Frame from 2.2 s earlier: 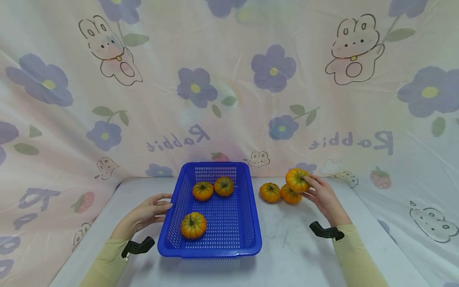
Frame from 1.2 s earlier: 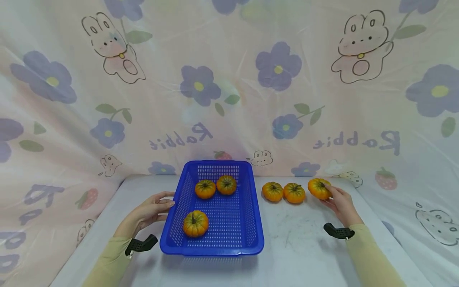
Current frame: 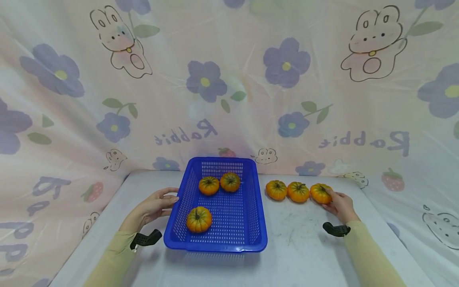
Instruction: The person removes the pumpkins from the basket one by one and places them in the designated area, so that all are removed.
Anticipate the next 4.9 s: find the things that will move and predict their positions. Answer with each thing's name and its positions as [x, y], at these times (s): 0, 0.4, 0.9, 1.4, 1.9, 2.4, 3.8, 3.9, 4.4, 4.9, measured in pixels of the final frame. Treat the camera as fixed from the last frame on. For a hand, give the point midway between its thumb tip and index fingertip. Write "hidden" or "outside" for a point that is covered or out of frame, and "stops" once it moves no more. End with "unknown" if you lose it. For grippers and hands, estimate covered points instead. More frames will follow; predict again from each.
right hand: [336, 194] [336, 194] [342, 197] [341, 186] [307, 176] [265, 179] [213, 196] [211, 197] [208, 201] [205, 207]

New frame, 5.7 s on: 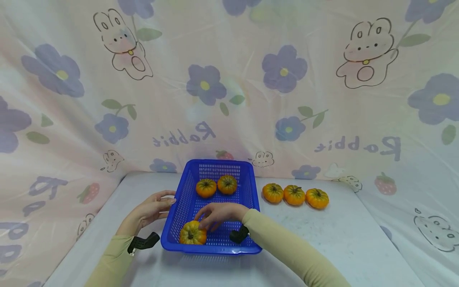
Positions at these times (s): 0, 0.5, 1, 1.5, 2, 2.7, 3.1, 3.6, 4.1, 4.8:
small orange pumpkin: [193, 234] [193, 233] [196, 231] [203, 212] [218, 193] [255, 190] [272, 196] [278, 207] [279, 214] [279, 216]
right hand: [199, 225] [198, 227] [199, 225] [208, 205] [224, 187] [263, 183] [280, 190] [288, 204] [290, 211] [289, 212]

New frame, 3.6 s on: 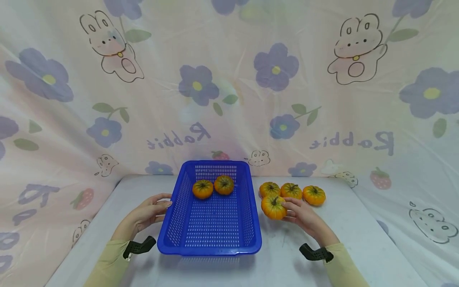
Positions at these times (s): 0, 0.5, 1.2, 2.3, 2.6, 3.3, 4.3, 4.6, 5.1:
small orange pumpkin: [274, 206] [275, 213] [274, 214] [270, 215] stops
right hand: [285, 202] [287, 209] [286, 210] [291, 210] [296, 202] [277, 185] [246, 173] [240, 172] [237, 171]

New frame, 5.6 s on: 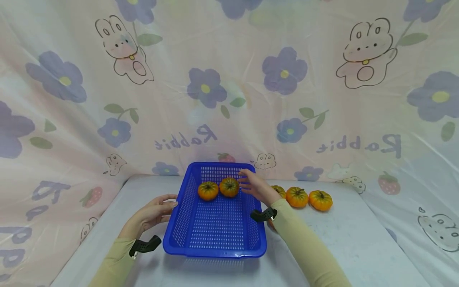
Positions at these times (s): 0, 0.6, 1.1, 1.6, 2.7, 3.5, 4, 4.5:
small orange pumpkin: [229, 187] [229, 187] [229, 187] [228, 188] [225, 190] [225, 199] [223, 202] [221, 197]
right hand: [242, 173] [238, 172] [239, 173] [236, 175] [234, 179] [229, 194] [227, 197] [226, 191]

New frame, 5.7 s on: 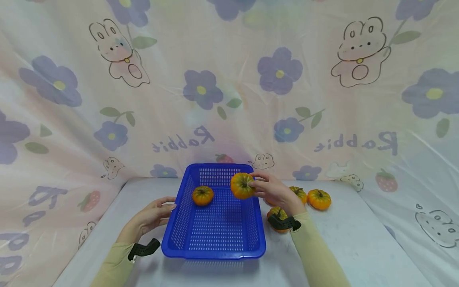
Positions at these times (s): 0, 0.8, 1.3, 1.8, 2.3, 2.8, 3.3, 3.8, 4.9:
small orange pumpkin: [242, 186] [283, 201] [300, 211] [305, 217] stops
right hand: [250, 181] [293, 195] [310, 208] [317, 214] [315, 215] [314, 215] [315, 215] [319, 213] [293, 186]

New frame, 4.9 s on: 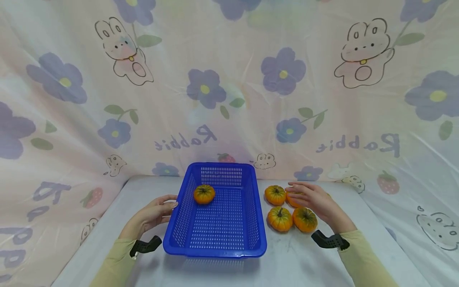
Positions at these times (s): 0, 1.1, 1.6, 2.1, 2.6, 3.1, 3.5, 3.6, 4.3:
right hand: [294, 186] [241, 179] [228, 181] [221, 181] [220, 182] [219, 183] [217, 185] [216, 185] [211, 189]

